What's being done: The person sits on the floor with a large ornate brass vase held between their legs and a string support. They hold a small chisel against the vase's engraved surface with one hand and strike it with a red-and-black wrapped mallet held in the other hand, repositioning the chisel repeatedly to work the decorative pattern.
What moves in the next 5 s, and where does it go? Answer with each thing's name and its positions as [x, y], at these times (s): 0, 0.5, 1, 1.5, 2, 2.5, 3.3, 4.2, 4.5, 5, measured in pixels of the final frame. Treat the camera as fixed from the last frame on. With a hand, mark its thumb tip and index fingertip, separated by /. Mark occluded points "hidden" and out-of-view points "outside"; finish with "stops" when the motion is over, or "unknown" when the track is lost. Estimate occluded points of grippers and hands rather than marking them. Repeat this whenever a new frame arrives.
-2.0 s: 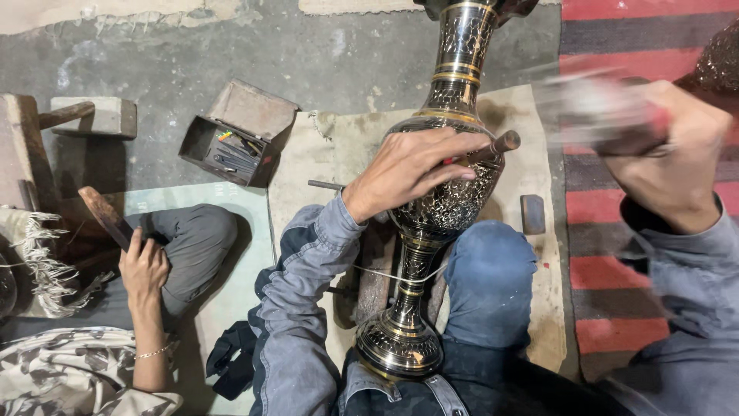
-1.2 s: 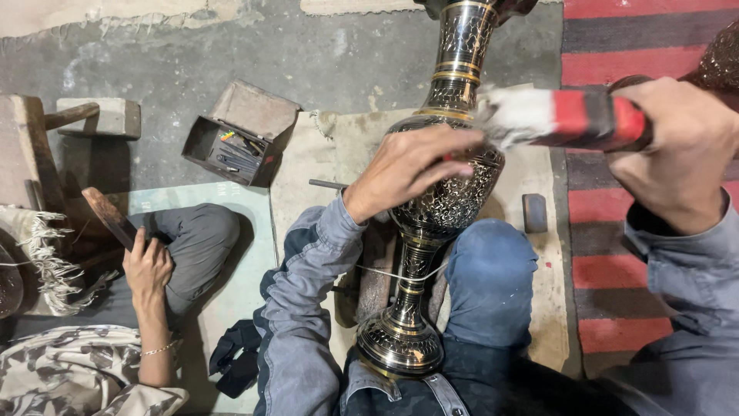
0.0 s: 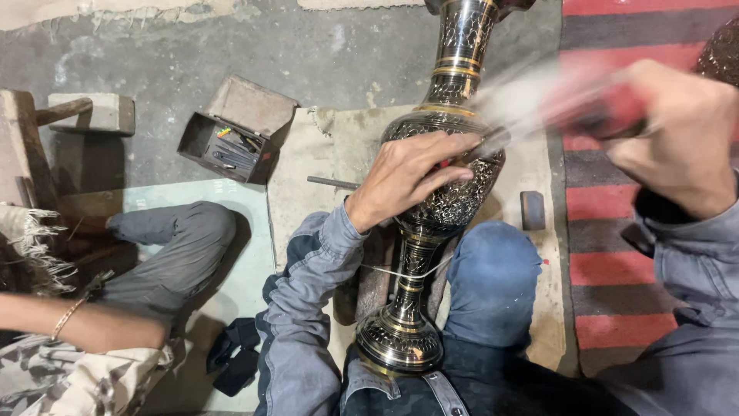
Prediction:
small metal chisel with red band: [469, 153] [471, 153] [471, 153] [468, 155] [474, 146] [380, 110] [447, 152] [450, 167] [460, 163] [448, 168]
red-and-black wrapped mallet: [563, 102] [567, 106] [659, 84] [599, 100] [603, 93] [527, 193] [686, 89] [527, 118] [663, 88] [534, 118]
left hand: [467, 177]/[474, 137] [466, 177]/[475, 136] [467, 177]/[476, 138] [465, 178]/[475, 139] [472, 171]/[474, 132] [405, 131]/[390, 104] [458, 174]/[452, 132] [464, 181]/[459, 152] [461, 182]/[463, 147] [463, 183]/[463, 156]
right hand: [574, 123]/[605, 102] [560, 114]/[584, 94] [572, 114]/[595, 103] [570, 125]/[594, 107] [570, 115]/[590, 93] [526, 202]/[526, 185] [591, 122]/[621, 92] [568, 120]/[584, 98] [553, 119]/[580, 100] [567, 121]/[592, 105]

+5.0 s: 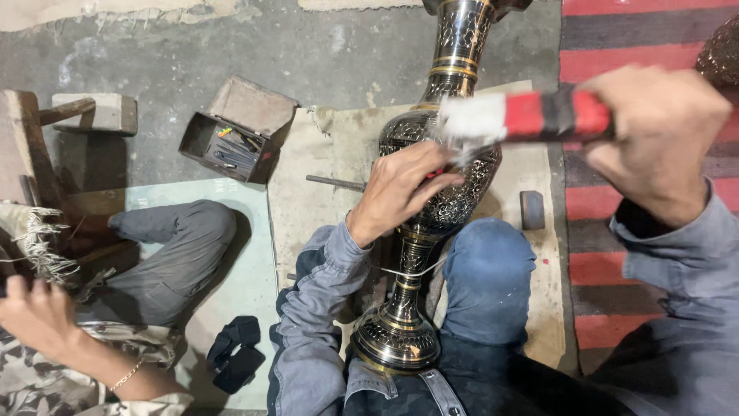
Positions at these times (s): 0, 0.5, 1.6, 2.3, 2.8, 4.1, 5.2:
small metal chisel with red band: [443, 166] [460, 162] [400, 145] [450, 164] [451, 168] [442, 170] [401, 149]
red-and-black wrapped mallet: [529, 117] [572, 108] hidden [656, 96] [554, 109] [528, 125] [534, 203]
left hand: [459, 181]/[458, 154] [458, 180]/[465, 143] [422, 171]/[414, 135] [452, 184]/[453, 146] [451, 186]/[456, 152] [452, 184]/[457, 152] [422, 164]/[414, 128]
right hand: [561, 119]/[585, 103] [586, 123]/[598, 106] [490, 236]/[495, 234] [561, 123]/[590, 98] [570, 119]/[588, 97] [557, 109]/[570, 94] [514, 189]/[525, 177]

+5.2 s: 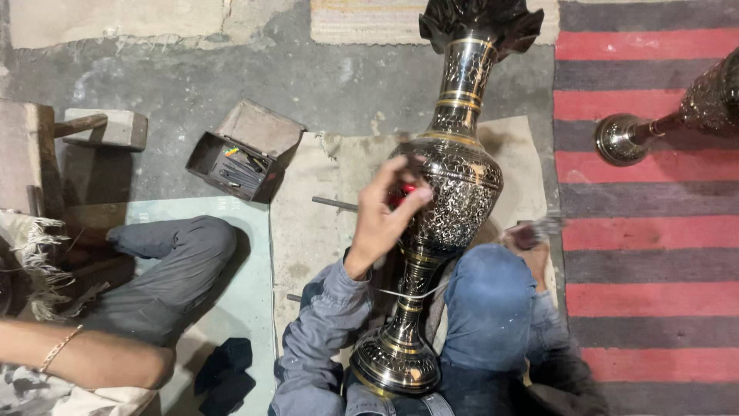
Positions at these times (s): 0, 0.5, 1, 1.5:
small metal chisel with red band: [409, 176] [449, 183] [468, 189] [417, 193]
red-and-black wrapped mallet: [531, 233] [586, 132] [568, 154] [512, 141]
left hand: [428, 191]/[422, 157] [459, 203]/[462, 164] [465, 207]/[472, 173] [434, 208]/[416, 182]
right hand: [512, 219]/[522, 208] [562, 151]/[600, 133] [582, 164]/[590, 150] [569, 142]/[571, 129]

